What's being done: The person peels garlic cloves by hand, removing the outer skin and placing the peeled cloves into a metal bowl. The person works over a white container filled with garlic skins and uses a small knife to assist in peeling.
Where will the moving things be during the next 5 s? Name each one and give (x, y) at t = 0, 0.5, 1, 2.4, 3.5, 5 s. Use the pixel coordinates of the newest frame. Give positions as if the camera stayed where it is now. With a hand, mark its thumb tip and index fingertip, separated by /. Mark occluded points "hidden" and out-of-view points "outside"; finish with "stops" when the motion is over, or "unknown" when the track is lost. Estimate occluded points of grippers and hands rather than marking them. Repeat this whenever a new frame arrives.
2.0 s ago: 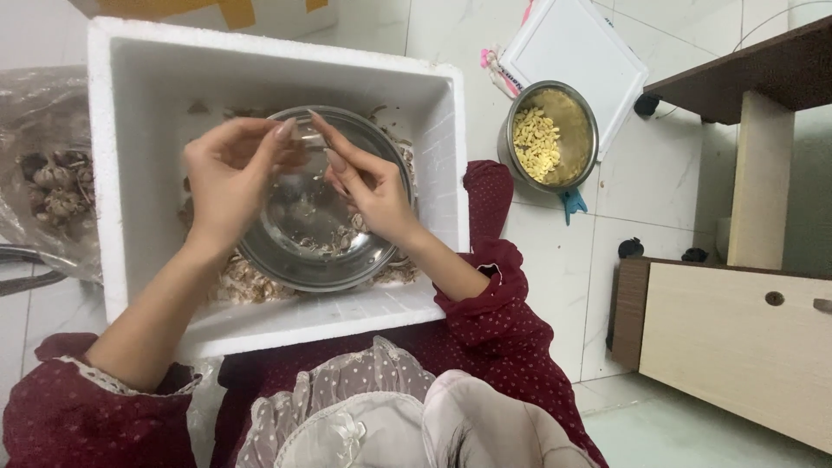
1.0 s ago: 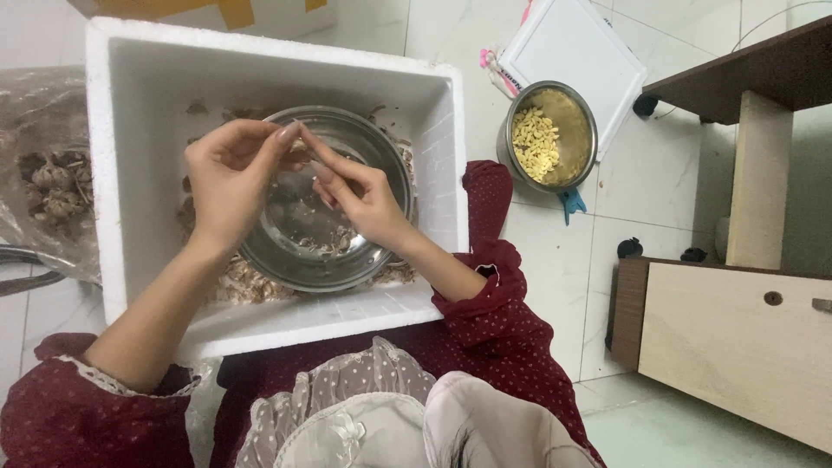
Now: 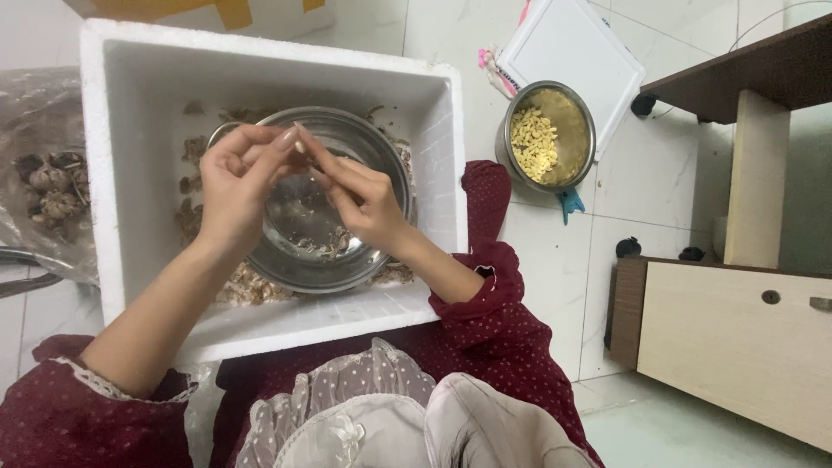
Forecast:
garlic clove: (300, 147) (303, 147) (304, 149) (301, 156) (299, 157) (323, 155)
small wooden-handled knife: (320, 169) (323, 169) (331, 175) (334, 183) (336, 184) (367, 159)
left hand: (290, 135)/(292, 131) (293, 136)/(294, 132) (294, 136)/(295, 132) (293, 141)/(298, 144) (290, 139)/(298, 143) (317, 155)/(307, 140)
right hand: (319, 176)/(304, 138) (318, 176)/(308, 136) (320, 176)/(336, 140) (318, 182)/(309, 153) (320, 176)/(306, 154) (339, 149)/(342, 149)

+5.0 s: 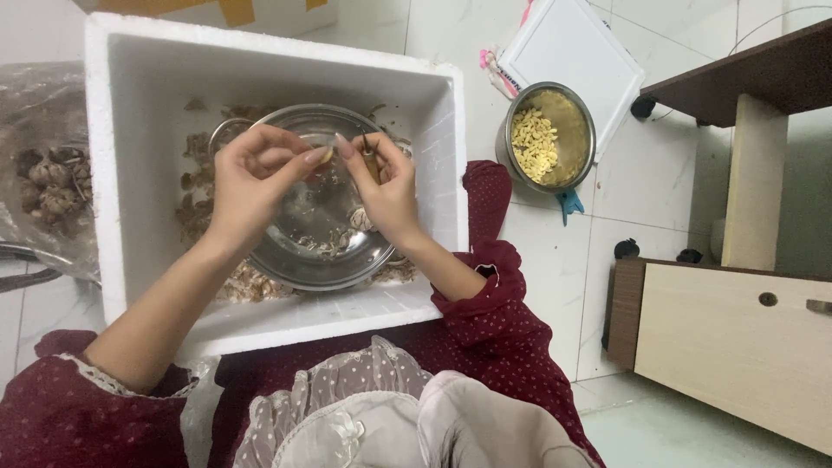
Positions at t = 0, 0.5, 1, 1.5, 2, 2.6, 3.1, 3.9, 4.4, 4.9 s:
garlic clove: (326, 153) (329, 154) (319, 149) (324, 170) (310, 158) (313, 160) (335, 173) hidden hidden hidden
small wooden-handled knife: (369, 157) (364, 161) (371, 159) (359, 171) (371, 162) (366, 165) (368, 164) (623, 153) (652, 186) (571, 216)
left hand: (320, 153)/(310, 138) (319, 155)/(313, 145) (315, 147)/(313, 152) (329, 185)/(332, 159) (313, 168)/(315, 146) (315, 168)/(321, 147) (336, 188)/(326, 131) (345, 187)/(349, 148) (340, 163)/(337, 125) (328, 161)/(328, 128)
right hand: (342, 147)/(344, 147) (322, 163)/(325, 138) (334, 156)/(338, 151) (322, 166)/(335, 180) (336, 153)/(339, 143) (331, 162)/(333, 140) (332, 159)/(331, 154) (612, 130)/(612, 124) (633, 166)/(630, 154) (420, 227)/(422, 206)

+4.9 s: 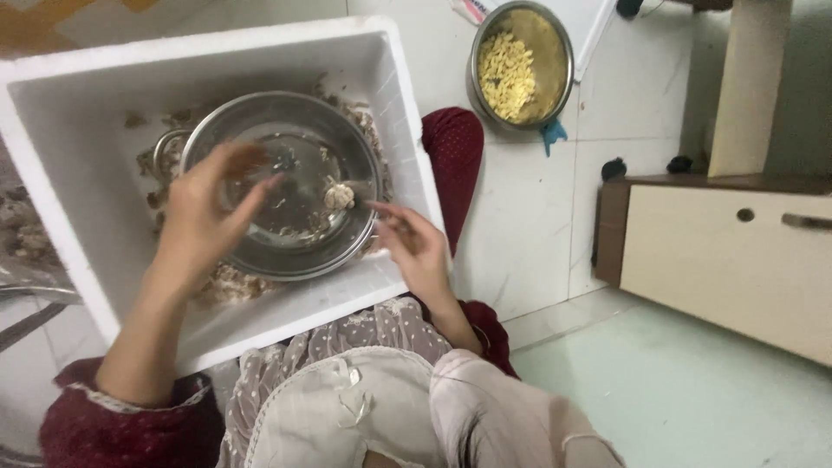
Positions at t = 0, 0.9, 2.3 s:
small wooden-handled knife: (528, 189) (407, 251) (382, 267)
left hand: (272, 185)/(263, 152) (305, 275)/(313, 252) (318, 287)/(336, 274)
right hand: (379, 225)/(379, 203) (385, 260)/(378, 232) (359, 269)/(359, 242)

